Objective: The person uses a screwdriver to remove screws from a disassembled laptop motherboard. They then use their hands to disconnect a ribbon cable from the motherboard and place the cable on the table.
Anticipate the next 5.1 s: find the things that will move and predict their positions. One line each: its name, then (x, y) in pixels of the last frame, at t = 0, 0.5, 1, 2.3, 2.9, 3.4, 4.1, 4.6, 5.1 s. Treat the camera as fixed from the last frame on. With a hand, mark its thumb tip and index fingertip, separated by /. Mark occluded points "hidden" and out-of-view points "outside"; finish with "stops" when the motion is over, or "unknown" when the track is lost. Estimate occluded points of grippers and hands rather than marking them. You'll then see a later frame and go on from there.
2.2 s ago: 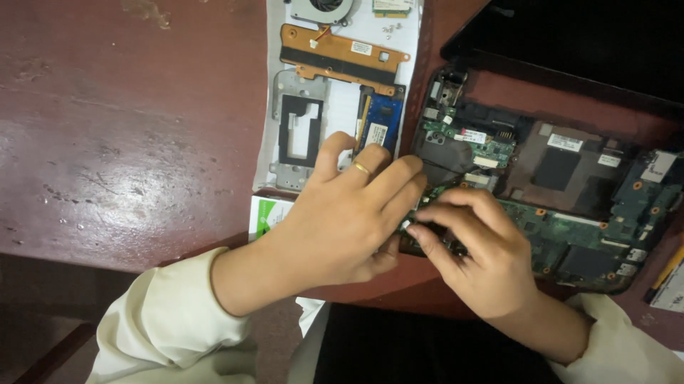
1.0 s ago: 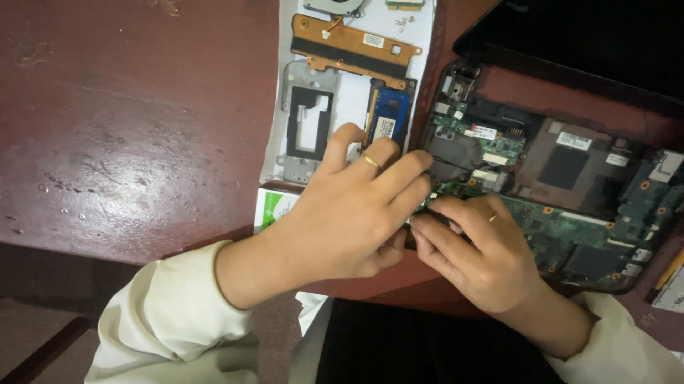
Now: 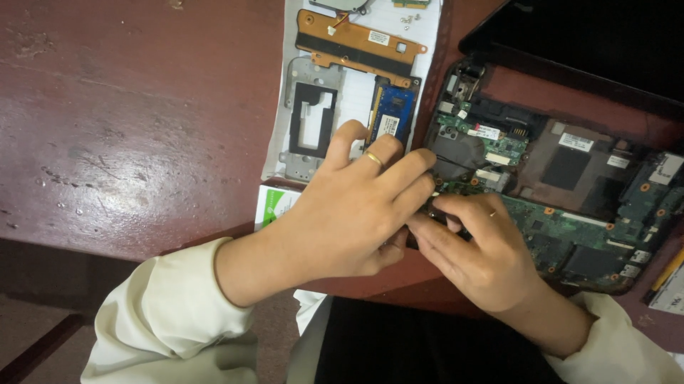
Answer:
left hand: (399, 242)/(415, 183) (399, 237)/(417, 182) (400, 231)/(418, 181) (299, 185)/(312, 183) (314, 131)/(312, 123) (263, 45)/(266, 50) (196, 10)/(210, 5) (214, 3)/outside (188, 11)/(192, 1)
right hand: (418, 226)/(412, 215) (418, 228)/(418, 223) (422, 226)/(423, 208) (626, 204)/(622, 194) (633, 237)/(634, 222) outside outside (574, 309)/(592, 297) (565, 298)/(550, 286)

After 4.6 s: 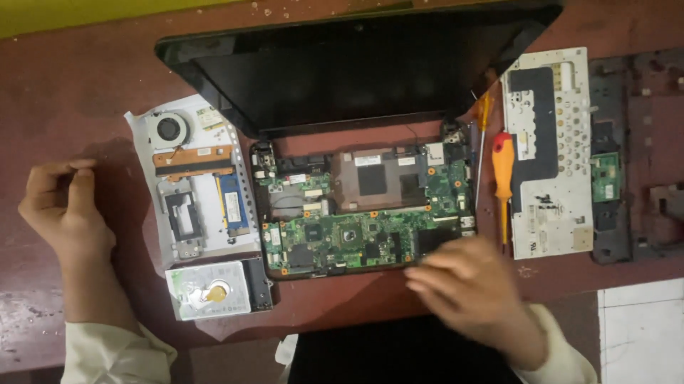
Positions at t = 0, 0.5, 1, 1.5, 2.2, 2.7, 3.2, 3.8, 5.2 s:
orange screwdriver with red cap: (502, 181) (502, 181) (502, 181) (502, 181) (498, 177) (523, 170) outside (655, 282) (567, 294)
tiny screw: hidden hidden hidden hidden hidden hidden hidden (488, 269) (422, 259)
left hand: (100, 163)/(102, 156) (89, 172)/(89, 166) (77, 183)/(82, 176) (87, 195)/(82, 178) (290, 246)/(293, 228) (485, 208)/(485, 211) (511, 218)/(504, 220) (479, 268)/(482, 262) (428, 273)/(415, 245)
right hand: (413, 283)/(414, 269) (394, 276)/(383, 270) (393, 276)/(387, 272) (393, 279)/(389, 275) (490, 170)/(510, 150) (525, 161)/(534, 143) outside outside (546, 298)/(577, 274)

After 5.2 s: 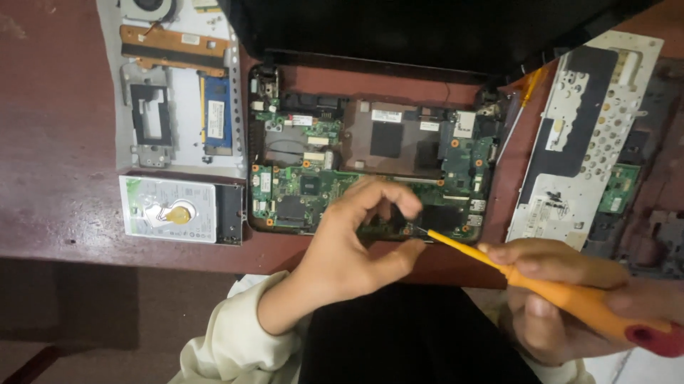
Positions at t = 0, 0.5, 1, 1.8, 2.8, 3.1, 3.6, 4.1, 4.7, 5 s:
orange screwdriver with red cap: (556, 291) (489, 273) (452, 285) (456, 284) (448, 280) (451, 289) (438, 284) (631, 321) (513, 216) (515, 196)
left hand: (419, 243)/(414, 210) (389, 238)/(396, 192) (390, 243)/(400, 197) (444, 300)/(464, 279) (441, 299)/(474, 270) (435, 301)/(453, 285) (379, 250)/(411, 198) (378, 244)/(416, 196) (383, 240)/(427, 194) (384, 249)/(426, 199)
right hand: (538, 293)/(579, 274) (460, 274)/(504, 267) (422, 289)/(448, 286) (449, 352)/(494, 300) (492, 329)/(465, 293) (459, 354)/(466, 274) (450, 317)/(450, 289) outside/(636, 287) (512, 193)/(513, 177) (513, 197)/(509, 202)

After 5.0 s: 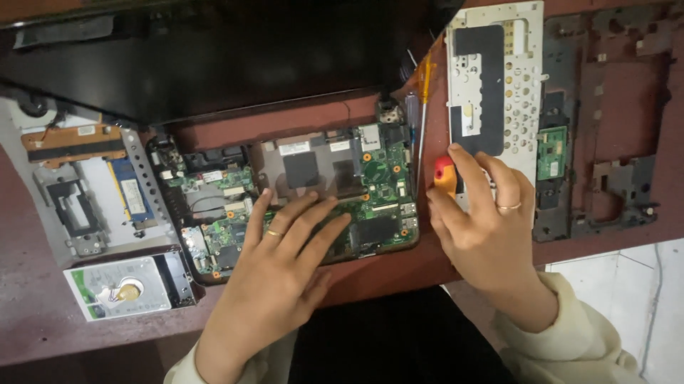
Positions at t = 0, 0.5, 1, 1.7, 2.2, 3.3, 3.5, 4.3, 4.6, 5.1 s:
orange screwdriver with red cap: (445, 189) (443, 209) (443, 209) (484, 212) (503, 311) (381, 333) (318, 314) (215, 334) (177, 358) (145, 367)
tiny screw: hidden hidden hidden (341, 309) outside hidden hidden hidden hidden hidden
left hand: (328, 273)/(347, 219) (318, 295)/(320, 263) (396, 289)/(395, 274) (331, 312)/(314, 298) outside/(224, 383) (239, 333)/(185, 255) (225, 290)/(192, 259) (211, 298)/(183, 267) outside/(148, 346) (170, 359)/(138, 304)
right hand: (442, 191)/(439, 197) (438, 224)/(437, 222) (412, 260)/(397, 258) (477, 222)/(491, 215) (573, 305)/(537, 305) (376, 337)/(405, 334) (310, 316)/(329, 299) (224, 351)/(193, 336) (191, 383)/(195, 326) outside/(108, 382)

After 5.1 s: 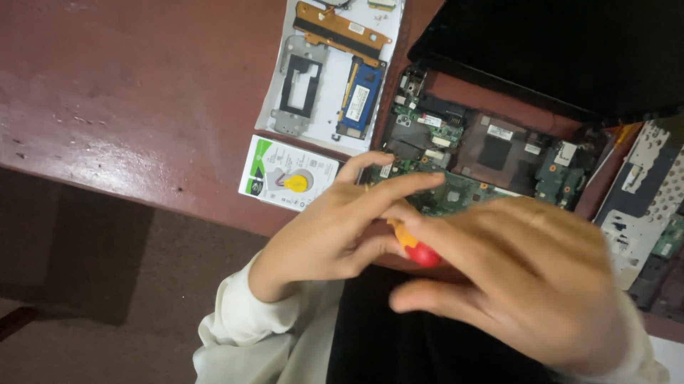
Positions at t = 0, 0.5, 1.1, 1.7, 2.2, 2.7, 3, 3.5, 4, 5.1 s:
orange screwdriver with red cap: (410, 242) (407, 239) (407, 236) (401, 240) (397, 244) (676, 264) (613, 223) (588, 215) (600, 199) (600, 199)
left hand: (416, 246)/(437, 184) (407, 240)/(426, 190) (413, 263)/(433, 189) (403, 250)/(418, 181) (371, 217)/(386, 145) (375, 222)/(393, 145) (371, 222)/(394, 149) (371, 227)/(388, 158) (344, 206)/(347, 139) (286, 11)/outside
right hand: (388, 295)/(406, 236) (404, 297)/(408, 225) (393, 283)/(422, 245) (399, 295)/(386, 231) (390, 271)/(395, 246) outside (640, 189)/(646, 169) (594, 181)/(608, 169) (554, 184)/(565, 165) (412, 163)/(408, 153)

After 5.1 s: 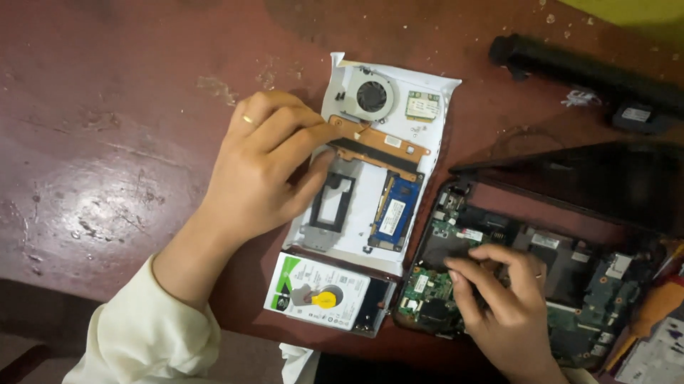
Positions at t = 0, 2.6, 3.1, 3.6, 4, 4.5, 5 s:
round silver cooling fan: (370, 97) (376, 108) (419, 240) (480, 273) (465, 261) (464, 259) (471, 266)
left hand: (331, 147)/(341, 129) (367, 146)/(377, 69) (400, 267)/(414, 213) (451, 287)/(483, 253) (448, 275)/(469, 237) (433, 271)/(467, 234) (430, 249)/(446, 226)
right hand: (457, 274)/(451, 262) (496, 322)/(480, 299) outside outside outside/(683, 323) (667, 332)/(673, 323) (655, 334)/(655, 321)

